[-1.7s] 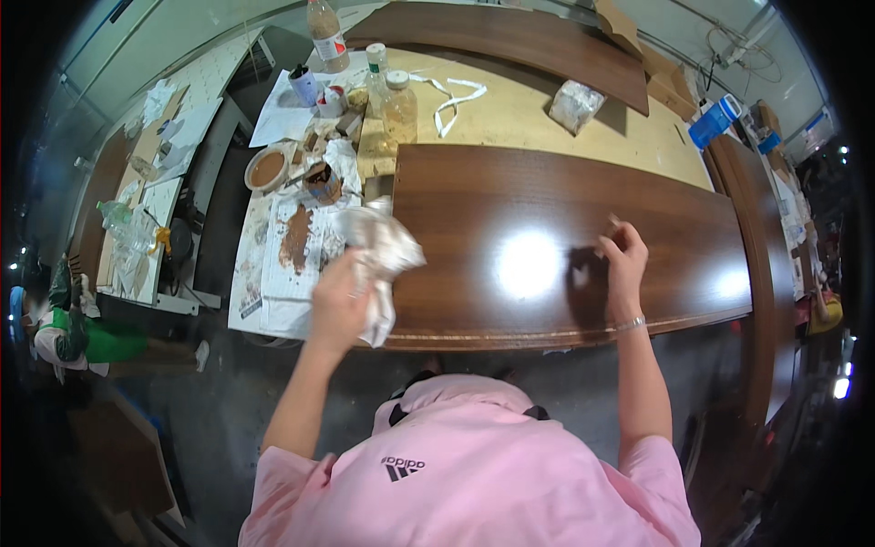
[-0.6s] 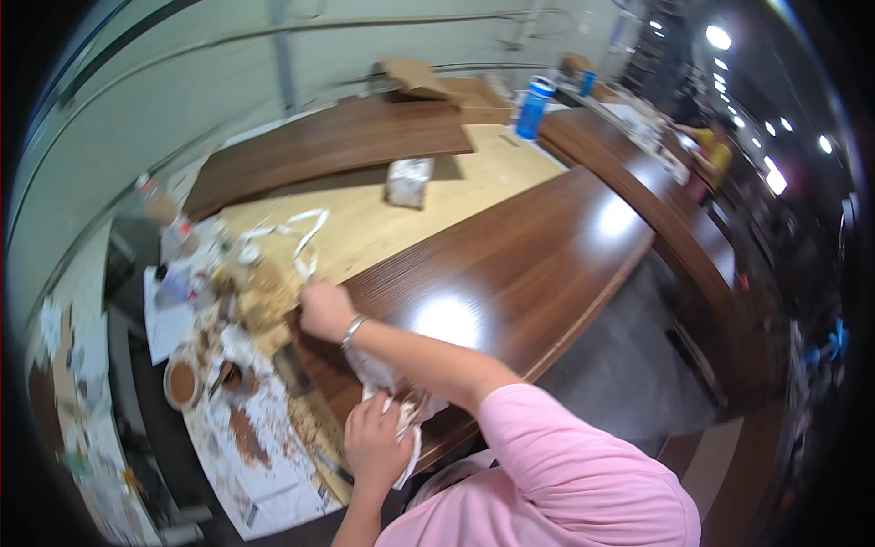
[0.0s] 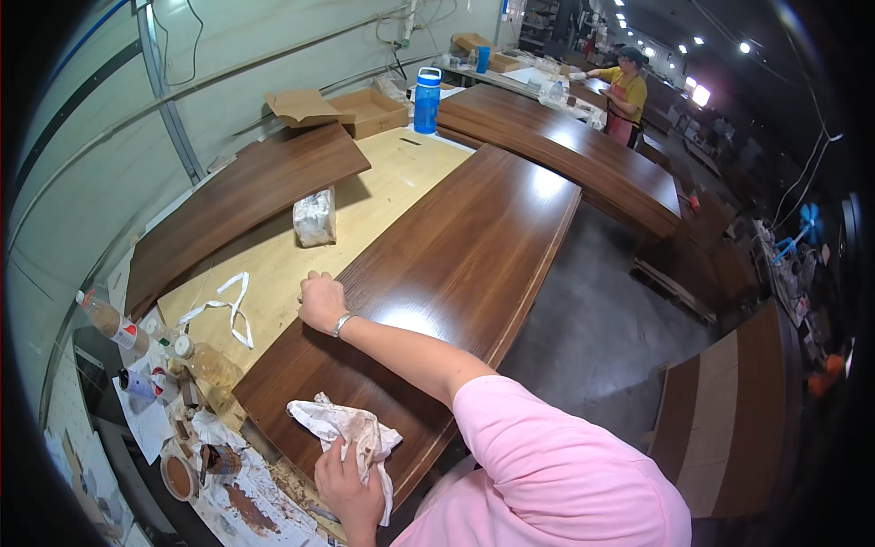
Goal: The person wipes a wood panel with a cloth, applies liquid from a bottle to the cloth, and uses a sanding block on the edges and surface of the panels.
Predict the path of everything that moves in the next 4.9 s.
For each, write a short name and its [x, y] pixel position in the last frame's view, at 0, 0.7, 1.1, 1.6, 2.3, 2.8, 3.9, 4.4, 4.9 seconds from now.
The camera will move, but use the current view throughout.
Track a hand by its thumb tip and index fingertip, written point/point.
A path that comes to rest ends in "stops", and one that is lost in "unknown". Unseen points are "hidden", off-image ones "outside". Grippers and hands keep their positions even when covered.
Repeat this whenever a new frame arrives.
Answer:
stained white cloth: [361, 410] [358, 369] [367, 308] [363, 309] [355, 321] [344, 318] hidden [339, 322] [338, 318]
small sanding block: hidden [378, 228] [468, 155] [482, 143] [498, 160] [561, 185] [578, 191] [583, 200] [583, 217]
right hand: [305, 303]/[307, 298] [381, 232]/[382, 228] [470, 156]/[471, 155] [482, 144]/[483, 145] [499, 161]/[494, 158] [563, 187]/[558, 182] [576, 191]/[576, 191] [582, 202]/[585, 196] [578, 219]/[582, 211]

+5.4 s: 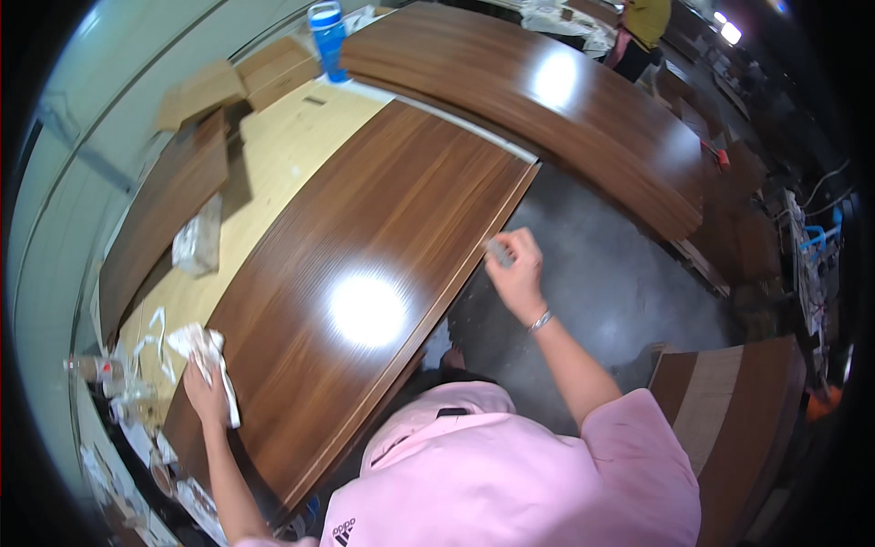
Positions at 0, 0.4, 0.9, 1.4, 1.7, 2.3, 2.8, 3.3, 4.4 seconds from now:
stained white cloth: [204, 351] [198, 358] [197, 358] [195, 355] [195, 357] [197, 363] [192, 359] [194, 393] [191, 411]
small sanding block: [499, 252] [466, 294] [402, 395] [395, 397] [375, 399] [483, 270] [470, 295] [299, 509] [290, 521]
left hand: [213, 370]/[192, 354] [196, 360]/[190, 358] [199, 365]/[190, 363] [197, 366]/[188, 363] [198, 368]/[189, 367] [198, 373]/[189, 372] [191, 365]/[183, 357] [203, 407]/[184, 391] [205, 426]/[191, 410]
right hand: [491, 255]/[496, 244] [460, 298]/[465, 293] [395, 395]/[398, 390] [391, 397]/[392, 391] [378, 403]/[378, 398] [483, 274]/[483, 267] [465, 299]/[469, 288] [310, 512]/[299, 507] [303, 522]/[288, 521]

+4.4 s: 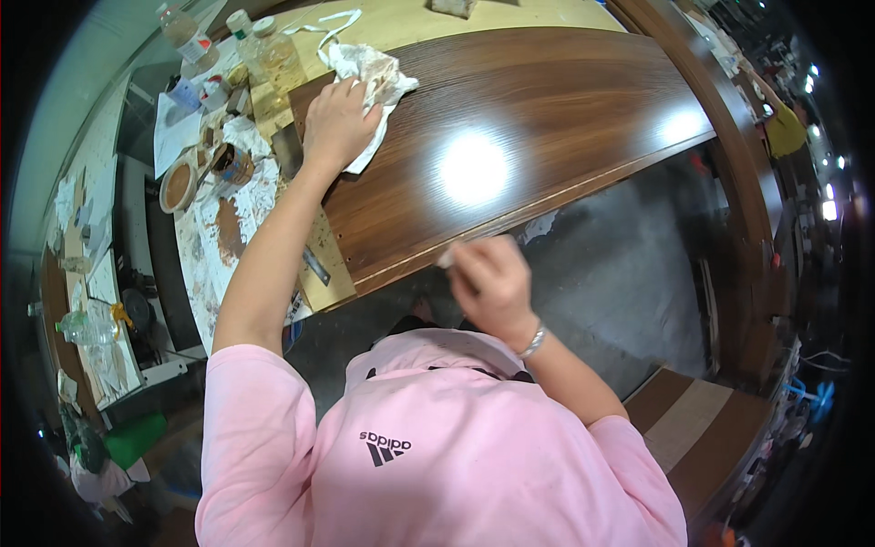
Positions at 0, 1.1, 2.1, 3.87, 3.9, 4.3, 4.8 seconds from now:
stained white cloth: [369, 82] [495, 209] [449, 89] [513, 133] [464, 140] [572, 151] [456, 128]
small sanding block: [447, 257] [641, 269] [644, 100] [639, 103] stops
left hand: [375, 106]/[362, 85] [460, 255]/[492, 215] [459, 105]/[434, 87] [535, 149]/[520, 125] [486, 140]/[470, 125] [576, 176]/[573, 146] [466, 139]/[467, 119]
right hand: [460, 267]/[457, 249] [638, 272]/[643, 268] [644, 102]/[644, 98] [641, 109]/[639, 103] stops

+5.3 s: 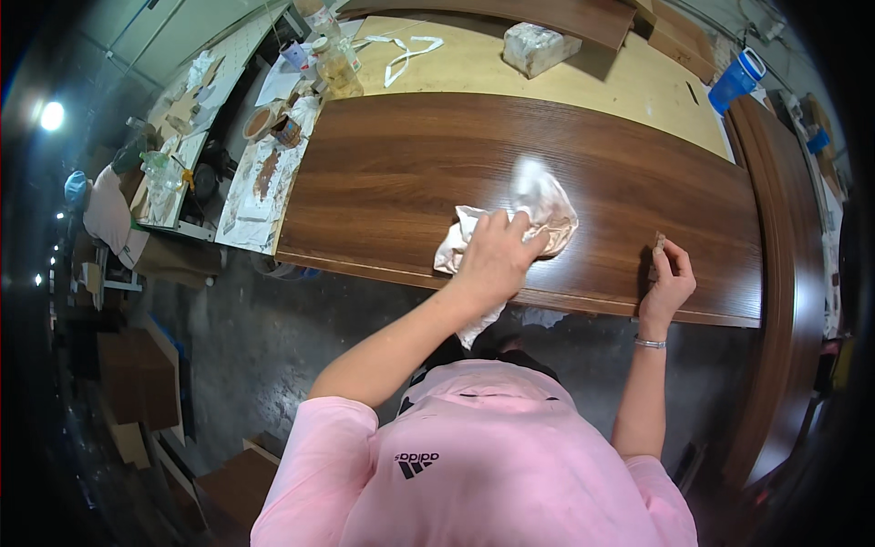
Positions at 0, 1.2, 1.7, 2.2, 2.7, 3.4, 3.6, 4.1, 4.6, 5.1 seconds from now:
stained white cloth: [517, 226] [442, 222] [390, 238] [421, 258] [303, 244] [374, 252] [462, 259] [602, 288] [676, 307] [738, 318]
small sanding block: [659, 242] [659, 242] [666, 245] [668, 239] [667, 238] [648, 233] [649, 235] [704, 356] [606, 455] [608, 448]
left hand: [521, 253]/[543, 239] [445, 190]/[458, 174] [384, 265]/[396, 243] [426, 288]/[423, 275] [254, 238]/[258, 221] [352, 296]/[372, 284] [427, 305]/[456, 294] [550, 306]/[575, 313] [635, 314]/[654, 320] [713, 321]/[729, 329]
right hand: [657, 249]/[661, 241] [659, 248]/[661, 239] [663, 253]/[666, 244] [666, 248]/[668, 240] [666, 247]/[668, 239] [647, 232]/[649, 234] [647, 235]/[649, 239] [704, 355]/[700, 355] [609, 454]/[604, 456] [609, 448]/[606, 452]

